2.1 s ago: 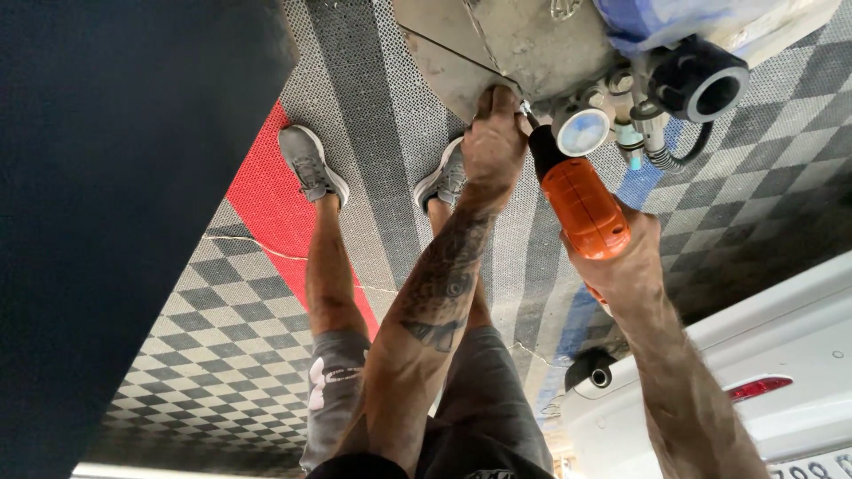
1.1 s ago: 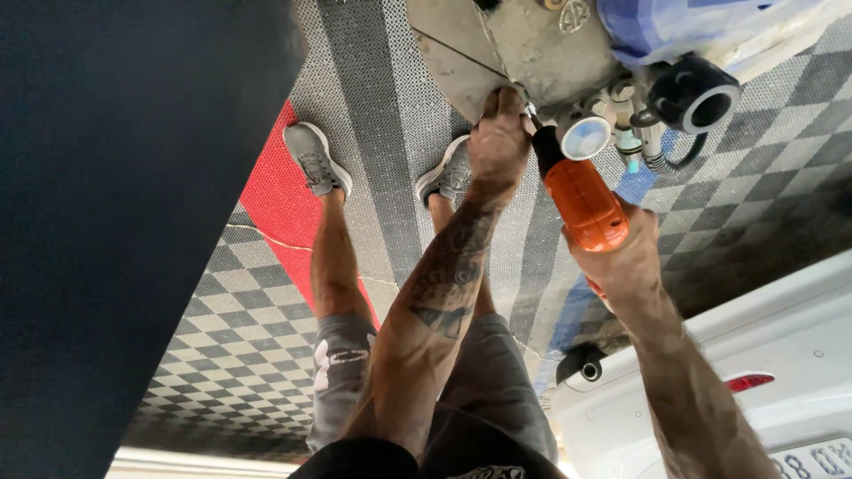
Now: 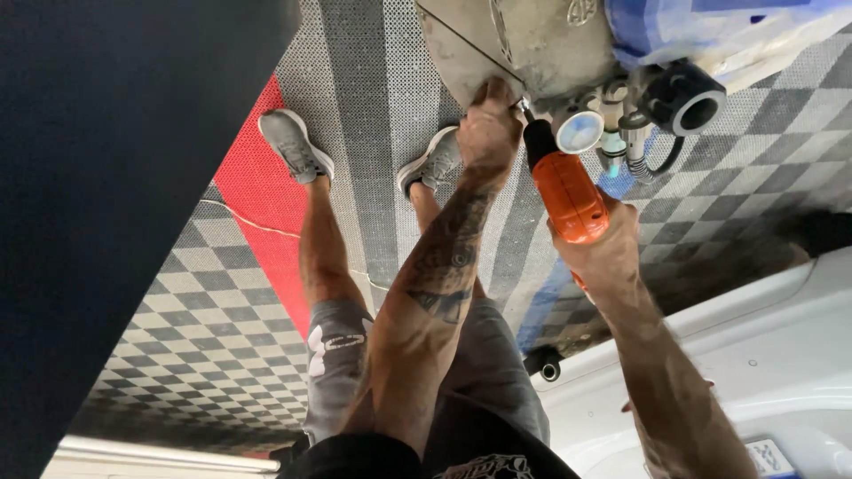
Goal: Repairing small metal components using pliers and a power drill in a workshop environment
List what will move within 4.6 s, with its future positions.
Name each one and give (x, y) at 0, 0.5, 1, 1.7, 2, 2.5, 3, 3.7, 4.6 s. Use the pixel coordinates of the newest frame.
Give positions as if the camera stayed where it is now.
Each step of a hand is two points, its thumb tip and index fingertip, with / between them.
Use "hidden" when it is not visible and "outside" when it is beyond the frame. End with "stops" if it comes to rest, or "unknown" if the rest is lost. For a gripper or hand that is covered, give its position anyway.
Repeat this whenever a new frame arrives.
left hand: (515, 112)/(506, 96) (514, 106)/(506, 98) (510, 111)/(504, 98) (503, 99)/(510, 97) (509, 108)/(506, 99) (509, 104)/(508, 100) (505, 109)/(508, 99) (509, 103)/(509, 100) (511, 100)/(511, 100)

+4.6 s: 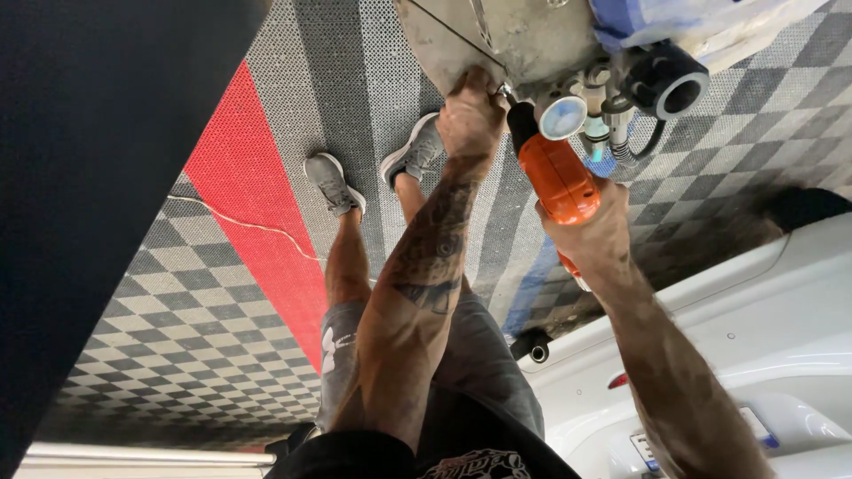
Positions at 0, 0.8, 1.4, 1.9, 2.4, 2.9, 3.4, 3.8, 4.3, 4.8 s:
orange cordless drill: (556, 174) (560, 175) (573, 187) (569, 209) (579, 200) (571, 202) (577, 203) (586, 198) (581, 199) (590, 195)
left hand: (492, 88)/(492, 88) (492, 88)/(488, 83) (492, 98)/(490, 82) (493, 108)/(498, 115) (506, 127)/(487, 125) (504, 127)/(496, 126) (495, 130)/(497, 130) (507, 129)/(504, 120) (502, 125)/(501, 123) (509, 132)/(503, 115)
right hand: (545, 198)/(570, 214) (550, 202)/(576, 210) (553, 203)/(573, 217) (553, 218)/(573, 252) (566, 224)/(589, 232) (559, 225)/(585, 233) (562, 226)/(589, 233) (575, 220)/(599, 232) (569, 220)/(596, 231) (579, 222)/(606, 222)

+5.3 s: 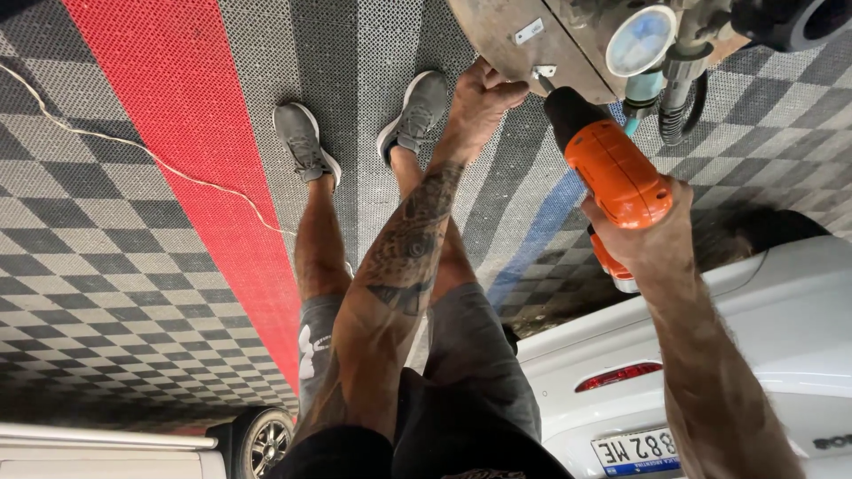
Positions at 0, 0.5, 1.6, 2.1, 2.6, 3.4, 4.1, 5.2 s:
left hand: (527, 90)/(520, 66) (525, 83)/(522, 63) (530, 83)/(524, 73) (534, 81)/(508, 49) (531, 79)/(516, 59) (546, 98)/(518, 54) (544, 84)/(510, 57) (541, 74)/(509, 57)
right hand: (592, 193)/(622, 212) (591, 192)/(624, 214) (593, 201)/(626, 201) (584, 194)/(616, 211) (588, 195)/(618, 208) (595, 187)/(628, 199) (584, 181)/(609, 128) (601, 185)/(621, 192)

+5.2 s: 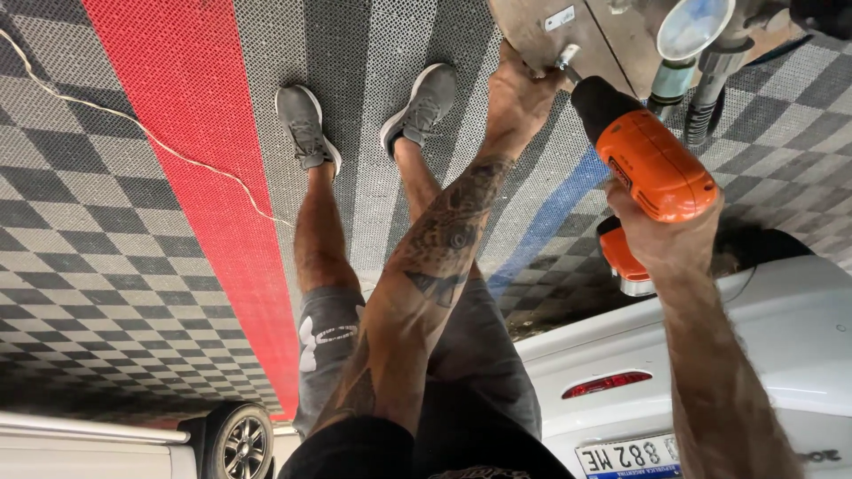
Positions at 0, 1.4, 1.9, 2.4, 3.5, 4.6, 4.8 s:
orange cordless drill: (650, 161) (648, 167) (647, 165) (637, 159) (655, 208) (634, 229) (638, 227)
left hand: (565, 65)/(533, 46) (550, 67)/(534, 54) (549, 66)/(534, 54) (549, 65)/(537, 50) (567, 51)/(568, 35) (575, 58)/(586, 53) (575, 62)/(592, 55)
right hand: (620, 181)/(641, 190) (625, 189)/(645, 200) (621, 189)/(634, 191) (619, 180)/(640, 181) (625, 225)/(642, 234) (591, 253)/(627, 230) (590, 246)/(634, 226)

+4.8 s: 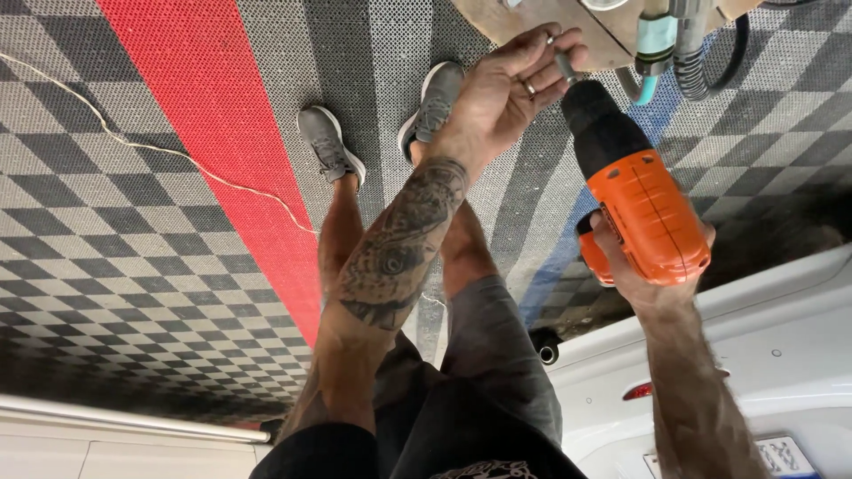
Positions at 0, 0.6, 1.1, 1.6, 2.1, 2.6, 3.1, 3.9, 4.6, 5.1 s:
orange cordless drill: (644, 206) (642, 198) (621, 134) (628, 113) (631, 92) (634, 96) (646, 88) (639, 81) stops
small screw: (550, 40) (541, 37) outside hidden hidden hidden hidden hidden hidden hidden
left hand: (542, 41)/(561, 30) (538, 37)/(559, 36) (534, 2)/(548, 4) (527, 13)/(547, 11) outside/(464, 9) (526, 9)/outside (530, 10)/outside (527, 3)/outside stops
right hand: (594, 232)/(640, 206) (595, 200)/(602, 221) (591, 155)/(616, 155) (596, 139)/(625, 151) (613, 128)/(644, 151) (620, 134)/(653, 152) (622, 129)/(642, 131) (611, 125)/(646, 127) (614, 127)/(644, 129) (612, 127)/(655, 118)

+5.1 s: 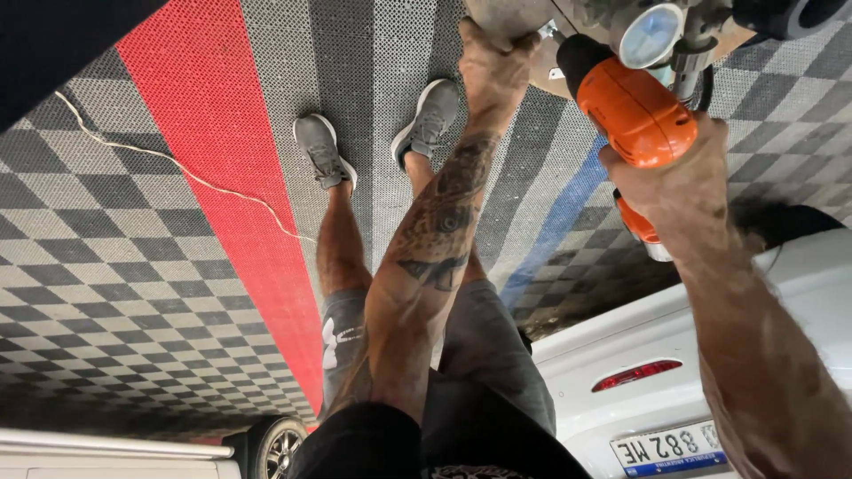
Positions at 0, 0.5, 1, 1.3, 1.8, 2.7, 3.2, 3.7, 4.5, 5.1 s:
orange cordless drill: (632, 109) (631, 108) (630, 105) (632, 102) (623, 105) (627, 100) (626, 103) (627, 106) (643, 273) (620, 300)
left hand: (539, 39)/(493, 27) (540, 38)/(490, 29) (538, 40)/(492, 28) (540, 38)/(493, 23) (539, 38)/(493, 29) (537, 39)/(494, 28) (534, 37)/(491, 27) (536, 36)/(491, 22) (540, 31)/(532, 27) (515, 96)/(524, 82)
right hand: (608, 148)/(644, 143) (608, 139)/(634, 143) (611, 144)/(648, 142) (610, 141)/(638, 143) (603, 126)/(633, 138) (610, 128)/(627, 127) (610, 130)/(627, 134) (605, 138)/(631, 154) (605, 285)/(611, 272) (583, 311)/(590, 296)

